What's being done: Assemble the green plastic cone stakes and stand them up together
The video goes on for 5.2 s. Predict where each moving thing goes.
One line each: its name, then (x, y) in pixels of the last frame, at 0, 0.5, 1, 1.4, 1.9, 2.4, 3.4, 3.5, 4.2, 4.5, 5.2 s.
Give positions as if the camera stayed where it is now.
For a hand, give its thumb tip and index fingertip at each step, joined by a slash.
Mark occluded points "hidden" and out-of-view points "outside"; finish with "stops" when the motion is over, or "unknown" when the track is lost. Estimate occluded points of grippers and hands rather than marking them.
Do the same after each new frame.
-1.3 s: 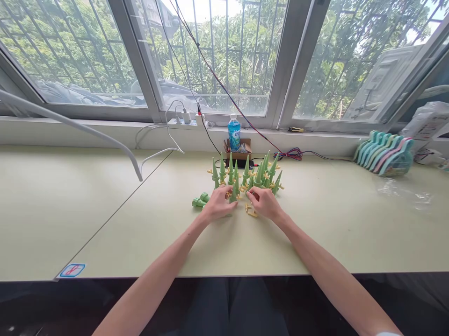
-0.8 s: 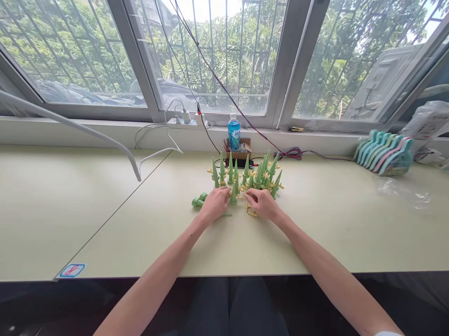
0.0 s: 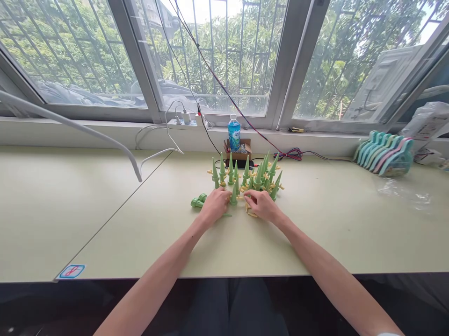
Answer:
left hand: (227, 199)/(232, 200) (223, 196)/(227, 201) (227, 198)/(229, 194) (228, 198)/(232, 198) (229, 196)/(232, 192) (228, 197)/(231, 199) (239, 191)/(242, 189) (243, 195)/(246, 194) (234, 187)/(237, 186) (234, 186)/(233, 181) (234, 189)/(230, 198)

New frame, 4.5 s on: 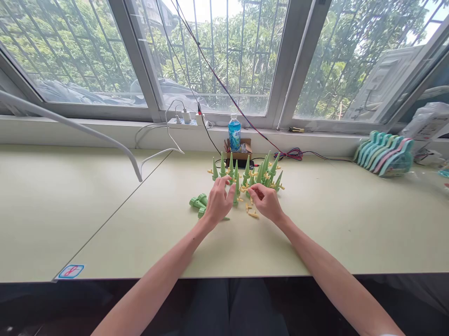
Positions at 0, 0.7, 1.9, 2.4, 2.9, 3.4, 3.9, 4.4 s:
left hand: (234, 186)/(233, 181) (234, 189)/(230, 197) (237, 188)/(230, 196) (237, 189)/(231, 197) stops
right hand: (249, 190)/(250, 195) (247, 195)/(247, 196) (243, 198)/(243, 198) (243, 199)/(243, 198) (243, 198)/(243, 199) (243, 197)/(247, 204) (242, 199)/(244, 203) (242, 201)/(243, 204)

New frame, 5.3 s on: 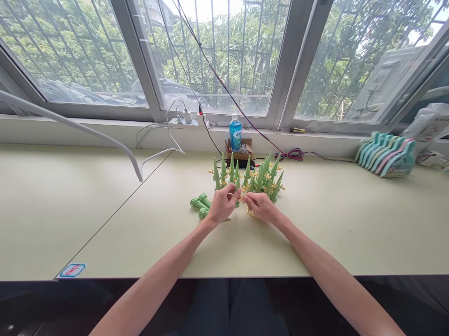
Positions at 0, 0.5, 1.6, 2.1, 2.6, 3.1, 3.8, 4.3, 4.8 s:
left hand: (242, 191)/(235, 197) (242, 192)/(234, 197) (241, 190)/(234, 197) (243, 191)/(234, 198) (241, 190)/(234, 196) (242, 191)/(239, 195) (242, 191)/(239, 195) (243, 192)/(241, 192) (245, 196)/(246, 195)
right hand: (244, 198)/(246, 207) (243, 200)/(247, 208) (241, 203)/(243, 202) (244, 198)/(247, 208) (242, 201)/(245, 203) (244, 198)/(249, 208) (244, 200)/(246, 205) (244, 198)/(248, 206) (248, 193)/(247, 198)

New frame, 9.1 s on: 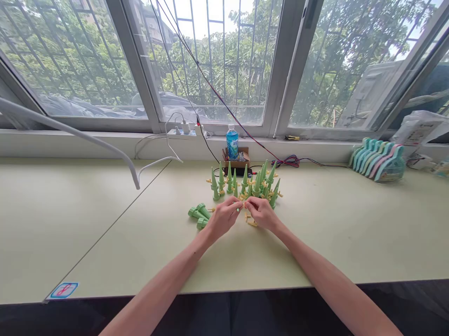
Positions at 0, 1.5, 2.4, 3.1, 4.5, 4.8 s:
green plastic cone stake: (236, 208) (235, 206) (234, 210) (230, 203) (231, 199) (231, 199)
left hand: (240, 208)/(245, 209) (241, 207)/(244, 207) (242, 209)/(244, 212) (237, 202)/(236, 207) (234, 202)/(233, 192) (230, 195)/(226, 198)

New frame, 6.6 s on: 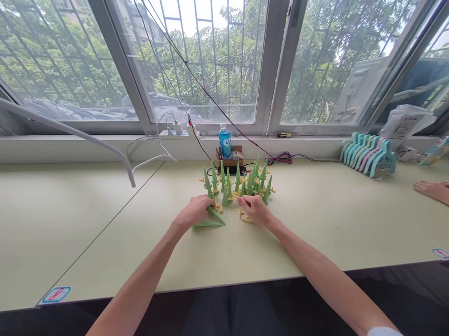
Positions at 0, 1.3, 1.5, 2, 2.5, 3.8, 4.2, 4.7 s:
green plastic cone stake: (215, 214) (227, 194) (228, 194) (230, 204) (229, 202) (231, 203) (231, 205) (228, 202)
small yellow plastic fitting: hidden hidden (244, 209) (243, 210) (238, 202) (236, 200) (237, 199) (234, 201)
left hand: (209, 212)/(215, 212) (236, 202)/(232, 203) (238, 203)/(235, 205) (235, 196)/(235, 206) (234, 197)/(227, 209) (234, 198)/(235, 207) (236, 201)/(235, 210) (230, 195)/(230, 204)
right hand: (239, 198)/(244, 210) (252, 207)/(245, 204) (251, 208)/(244, 206) (245, 209)/(246, 211) (240, 206)/(242, 208) (238, 203)/(239, 209) stops

